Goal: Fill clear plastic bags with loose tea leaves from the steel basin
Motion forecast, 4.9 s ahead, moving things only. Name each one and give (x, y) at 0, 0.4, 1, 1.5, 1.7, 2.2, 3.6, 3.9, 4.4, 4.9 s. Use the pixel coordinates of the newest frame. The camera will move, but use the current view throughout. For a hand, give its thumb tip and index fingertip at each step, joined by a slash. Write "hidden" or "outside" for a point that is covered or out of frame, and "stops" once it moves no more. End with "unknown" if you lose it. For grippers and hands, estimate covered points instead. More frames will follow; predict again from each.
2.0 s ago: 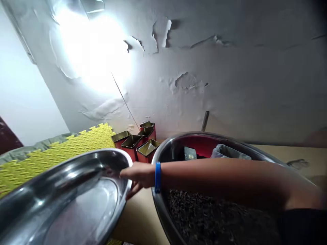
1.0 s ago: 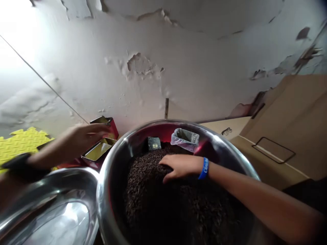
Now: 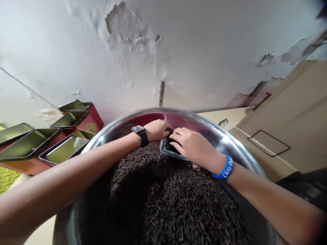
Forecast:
right hand: (172, 146)/(171, 144) (158, 197)/(153, 190) (159, 182)/(153, 173) (165, 165)/(160, 168) (172, 150)/(171, 148) (164, 206)/(154, 180) (161, 209)/(151, 196) (167, 162)/(159, 163) (156, 204)/(143, 172) (157, 198)/(151, 193)

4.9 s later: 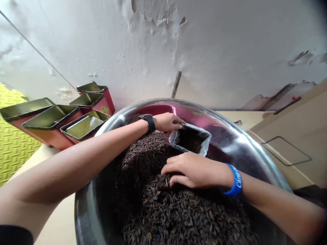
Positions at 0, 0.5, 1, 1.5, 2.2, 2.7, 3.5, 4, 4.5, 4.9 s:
tin lined with clear plastic bag: (190, 140) (189, 134) (189, 134) (191, 135) (190, 136) (190, 135) (190, 137) (190, 140) (191, 135) (190, 138)
right hand: (169, 183)/(163, 177) (185, 146)/(180, 139) (182, 146)/(175, 143) (178, 152)/(172, 148) (177, 154)/(169, 151) (179, 156)/(170, 152) (176, 167)/(166, 161) (173, 196)/(160, 170) (179, 154)/(175, 156) (168, 164)/(163, 154)

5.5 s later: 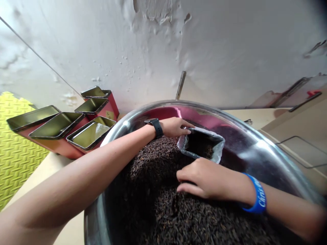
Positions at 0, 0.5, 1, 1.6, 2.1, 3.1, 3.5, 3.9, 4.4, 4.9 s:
right hand: (180, 189)/(187, 186) (184, 160)/(178, 154) (185, 209)/(182, 184) (182, 195)/(191, 187) (190, 149)/(190, 148) (191, 151)/(195, 154) (185, 157)/(184, 155) (188, 226)/(171, 183) (185, 158)/(188, 156) (186, 153)/(185, 154)

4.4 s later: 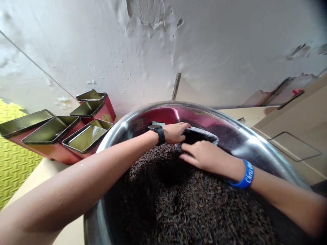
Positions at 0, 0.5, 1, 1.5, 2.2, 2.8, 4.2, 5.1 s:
right hand: (183, 157)/(186, 155) (183, 152)/(183, 153) (178, 206)/(172, 180) (177, 175)/(184, 173) (181, 213)/(167, 181) (184, 162)/(188, 159) (188, 151)/(188, 147) (190, 228)/(172, 188)

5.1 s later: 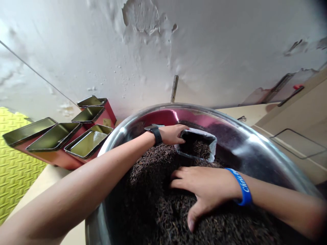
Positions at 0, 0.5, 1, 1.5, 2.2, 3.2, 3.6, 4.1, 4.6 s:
tin lined with clear plastic bag: (196, 146) (197, 145) (196, 140) stops
right hand: (191, 231)/(173, 191) (181, 200)/(186, 192) (184, 151)/(187, 149) (186, 152)/(186, 147) (186, 153)/(186, 155) (185, 149)/(184, 147) (186, 149)/(187, 150) stops

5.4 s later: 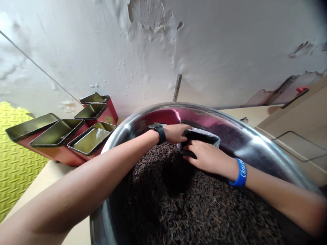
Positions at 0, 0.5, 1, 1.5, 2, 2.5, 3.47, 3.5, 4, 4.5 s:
right hand: (186, 155)/(185, 151) (186, 154)/(185, 148) (186, 154)/(186, 149) (193, 148)/(191, 151) (191, 146)/(191, 149) (191, 148)/(189, 149) (183, 159)/(187, 156) (185, 155)/(188, 153) (179, 192)/(171, 169) (186, 228)/(184, 195)

